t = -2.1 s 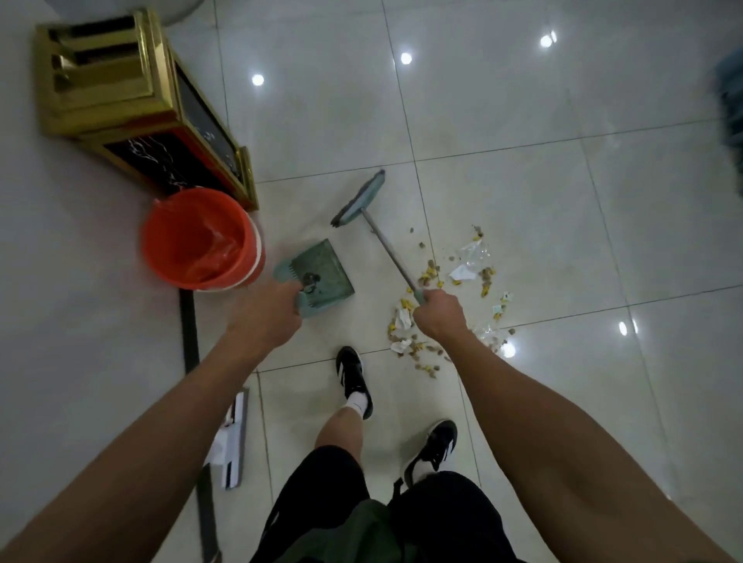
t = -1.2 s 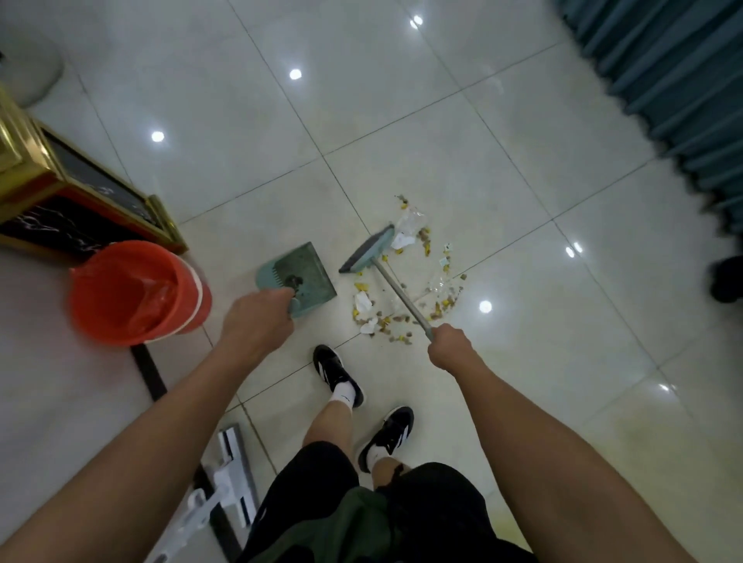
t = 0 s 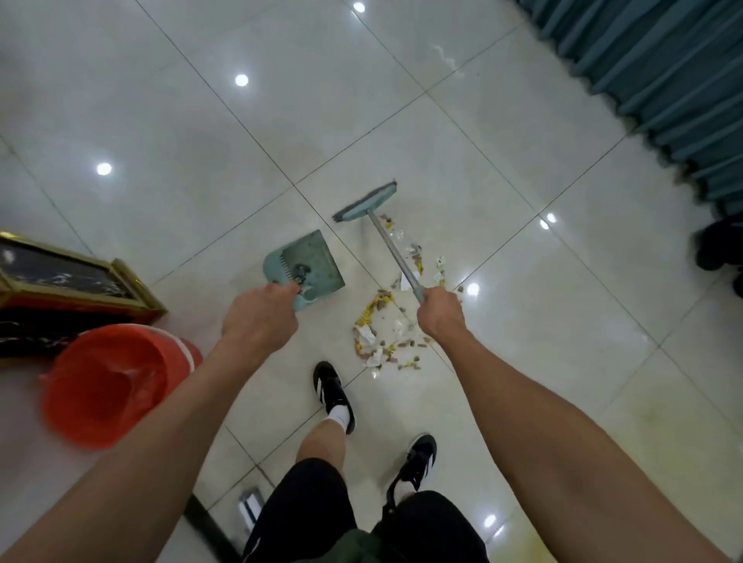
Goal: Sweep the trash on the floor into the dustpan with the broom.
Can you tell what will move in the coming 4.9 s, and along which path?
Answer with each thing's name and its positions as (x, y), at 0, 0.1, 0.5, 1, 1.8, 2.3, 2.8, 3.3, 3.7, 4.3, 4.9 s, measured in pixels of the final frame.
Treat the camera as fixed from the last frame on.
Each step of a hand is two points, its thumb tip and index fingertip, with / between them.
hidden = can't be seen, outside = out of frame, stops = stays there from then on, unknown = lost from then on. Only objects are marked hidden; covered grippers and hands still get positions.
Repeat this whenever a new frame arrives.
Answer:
teal broom with metal handle: (375, 219) (373, 210) (399, 232) (449, 331) (473, 324) (475, 312) (463, 373) (469, 389) (421, 341) (385, 325) (451, 339)
teal long-handled dustpan: (306, 268) (305, 250) (329, 239) (375, 317) (391, 325) (385, 271) (399, 323) (382, 377) (334, 351) (311, 360) (390, 400)
pile of paper, plastic and yellow scraps: (395, 304) (391, 298) (405, 302) (443, 359) (451, 372) (422, 336) (411, 348) (401, 343) (401, 343) (401, 343) (431, 349)
left hand: (284, 305)/(292, 291) (283, 288)/(292, 277) (306, 275)/(316, 268) (348, 353)/(357, 341) (358, 355)/(364, 350) (351, 293)/(359, 288) (356, 349)/(362, 343) (340, 391)/(342, 389) (296, 369)/(303, 365) (279, 389)/(285, 379) (378, 462)/(376, 445)
right hand: (432, 306)/(423, 303) (418, 290)/(411, 283) (440, 329)/(434, 313) (478, 439)/(471, 419) (497, 451)/(489, 425) (465, 412)/(464, 402) (468, 484)/(459, 468) (502, 517)/(488, 485) (490, 453)/(474, 436) (474, 397)/(461, 389) (548, 390)/(529, 375)

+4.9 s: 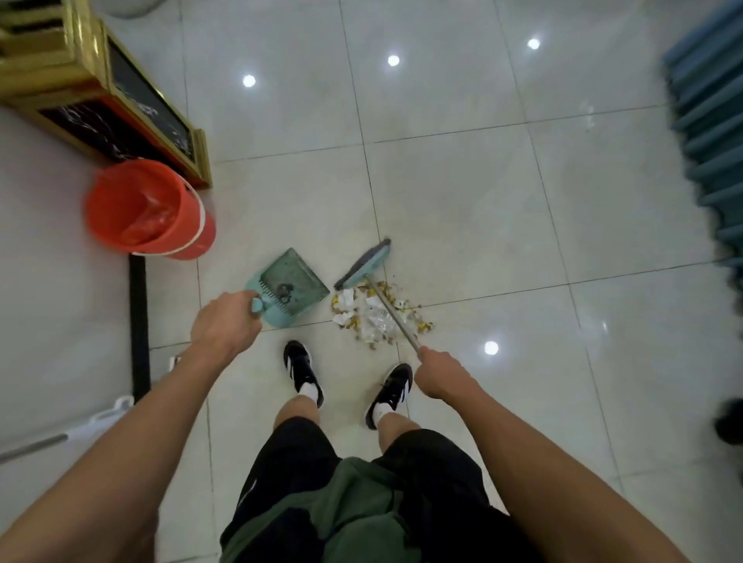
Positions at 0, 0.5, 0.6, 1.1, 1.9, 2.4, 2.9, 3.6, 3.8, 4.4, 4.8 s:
teal broom with metal handle: (373, 283) (323, 309) (313, 334) (339, 362) (351, 320) (367, 310) (376, 331) (339, 373) (311, 387) (290, 379) (278, 359)
teal long-handled dustpan: (288, 287) (260, 362) (249, 380) (257, 398) (276, 410) (281, 395) (290, 390) (276, 404) (269, 409) (257, 418) (229, 427)
pile of paper, plastic and yellow scraps: (376, 313) (365, 337) (365, 337) (363, 356) (362, 355) (362, 355) (366, 352) (334, 374) (301, 386) (267, 398) (242, 410)
left hand: (247, 319)/(256, 311) (212, 388)/(222, 385) (203, 400)/(211, 399) (214, 417)/(224, 412) (228, 426)/(237, 426) (235, 407)/(246, 404) (248, 397)/(255, 394) (237, 410)/(240, 410) (230, 409)/(236, 409) (214, 422)/(213, 426) (182, 434)/(182, 439)
right hand: (424, 367)/(422, 354) (399, 391)/(390, 376) (393, 403)/(384, 388) (423, 453)/(415, 430) (445, 469)/(443, 462) (423, 416)/(425, 405) (427, 428)/(424, 415) (391, 460)/(385, 456) (381, 475)/(372, 468) (390, 463)/(385, 437) (371, 445)/(366, 435)

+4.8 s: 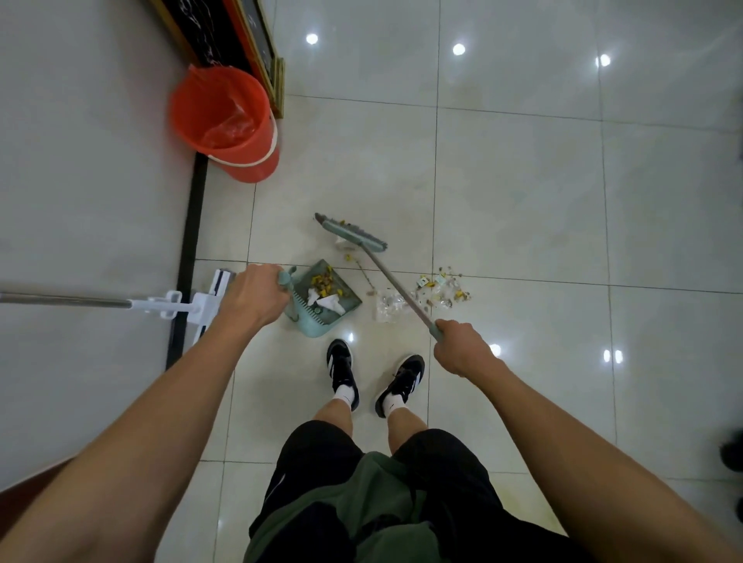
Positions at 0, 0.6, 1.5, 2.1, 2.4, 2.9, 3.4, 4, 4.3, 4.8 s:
teal broom with metal handle: (369, 253) (362, 255) (483, 277) (460, 324) (399, 332) (340, 330) (345, 289) (331, 277) (347, 292) (342, 277)
teal long-handled dustpan: (322, 297) (308, 283) (358, 306) (364, 322) (338, 331) (319, 342) (294, 331) (284, 331) (290, 328) (305, 333)
pile of paper, plastic and yellow scraps: (326, 293) (314, 279) (360, 302) (365, 316) (346, 324) (325, 336) (303, 322) (291, 323) (297, 321) (311, 324)
left hand: (280, 292)/(280, 296) (266, 280)/(269, 280) (314, 300)/(320, 298) (319, 319)/(325, 319) (300, 328)/(305, 329) (279, 338)/(280, 343) (249, 337)/(252, 341) (234, 360)/(236, 363) (261, 362)/(245, 356) (258, 366)/(261, 370)
right hand: (445, 346)/(438, 339) (442, 342)/(438, 331) (513, 373)/(511, 366) (473, 401)/(473, 406) (417, 412)/(414, 417) (383, 412)/(379, 427) (386, 395)/(390, 382) (367, 353)/(364, 354) (382, 380)/(383, 390) (385, 370)/(383, 389)

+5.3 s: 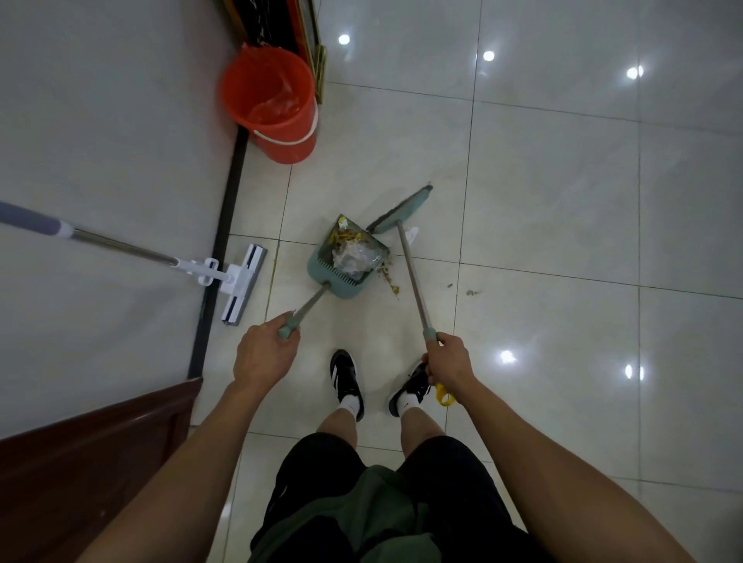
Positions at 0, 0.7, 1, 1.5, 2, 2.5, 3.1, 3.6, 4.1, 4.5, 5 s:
teal broom with metal handle: (403, 233) (409, 213) (407, 214) (388, 235) (407, 258) (356, 211) (347, 212) (398, 264) (399, 267) (438, 270) (435, 240)
teal long-handled dustpan: (347, 258) (333, 237) (336, 234) (336, 255) (319, 275) (310, 283) (307, 270) (327, 276) (350, 299) (369, 296) (377, 287)
pile of paper, plastic and yellow scraps: (353, 251) (334, 230) (337, 228) (337, 249) (321, 271) (312, 279) (310, 266) (329, 273) (351, 294) (371, 291) (380, 284)
left hand: (293, 322)/(294, 313) (262, 359)/(254, 341) (266, 345)/(261, 331) (283, 315)/(282, 308) (275, 310)/(278, 317) (264, 308)/(267, 309) (266, 290)/(265, 294) (297, 285)/(292, 293) (323, 301)/(319, 301) (337, 300)/(333, 299) (332, 297)/(331, 297)
right hand: (430, 338)/(424, 350) (436, 327)/(429, 327) (434, 326)/(430, 325) (425, 345)/(418, 353) (440, 361)/(435, 375) (394, 304)/(390, 310) (390, 289)/(391, 288) (447, 347)/(446, 344) (480, 328)/(475, 330) (511, 339)/(507, 341) (467, 317)/(460, 321)

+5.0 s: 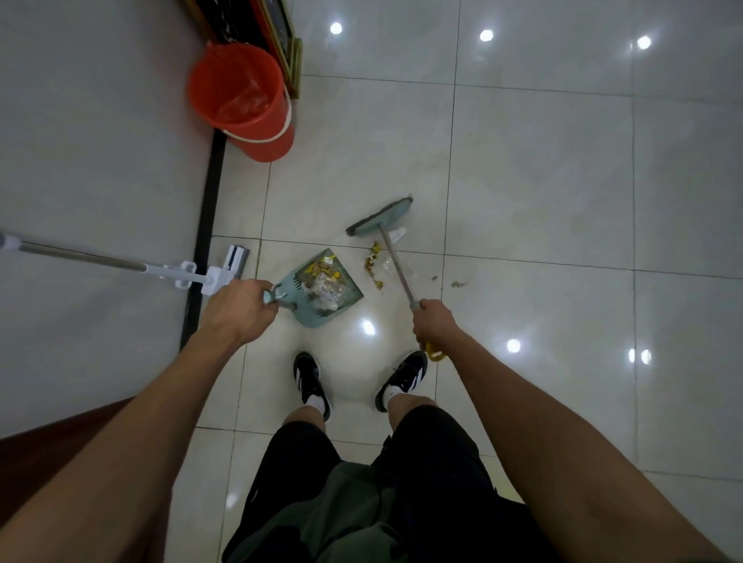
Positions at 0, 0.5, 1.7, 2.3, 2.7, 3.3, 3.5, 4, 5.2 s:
teal broom with metal handle: (385, 236) (349, 283) (412, 294) (323, 300) (297, 291) (322, 270) (315, 272) (275, 288) (293, 270)
teal long-handled dustpan: (320, 288) (275, 306) (301, 296) (281, 294) (253, 301) (234, 299) (237, 294) (239, 293) (246, 294)
pile of paper, plastic and yellow scraps: (324, 284) (279, 303) (307, 293) (286, 292) (259, 299) (238, 295) (241, 289) (243, 289) (252, 289)
left hand: (271, 300)/(272, 300) (230, 302)/(230, 304) (256, 283)/(248, 291) (247, 292)/(242, 300) (212, 293)/(204, 302) (189, 285)/(181, 296) (190, 288)/(180, 299) (193, 286)/(185, 297) (197, 325)/(198, 334)
right hand: (420, 315)/(415, 318) (370, 388)/(364, 385) (388, 386)/(393, 383) (331, 404)/(334, 406) (341, 410)/(335, 412) (342, 381)/(354, 371) (334, 370)/(342, 360) (317, 395)/(328, 385) (374, 360)/(382, 347)

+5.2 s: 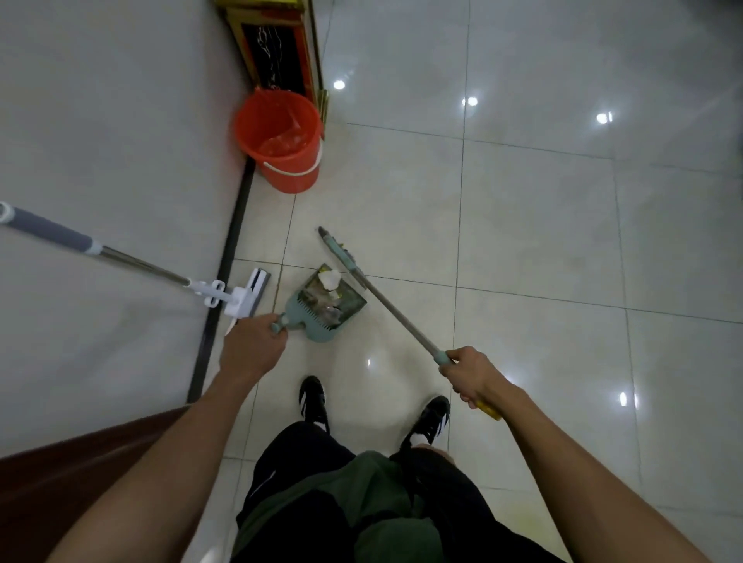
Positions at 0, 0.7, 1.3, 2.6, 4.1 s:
teal broom with metal handle: (366, 283) (400, 255) (369, 228) (487, 282) (428, 254)
teal long-handled dustpan: (325, 303) (365, 306) (363, 283) (563, 342) (512, 287)
pile of paper, plastic and yellow scraps: (331, 298) (364, 300) (362, 278) (557, 341) (507, 287)
left hand: (280, 330)/(280, 339) (332, 354)/(331, 359) (350, 344)/(348, 347) (620, 388)/(610, 391) (545, 311)/(543, 316)
right hand: (446, 365)/(446, 357) (477, 302)/(474, 304) (447, 240)/(453, 246) (542, 252)/(545, 249) (507, 204)/(484, 207)

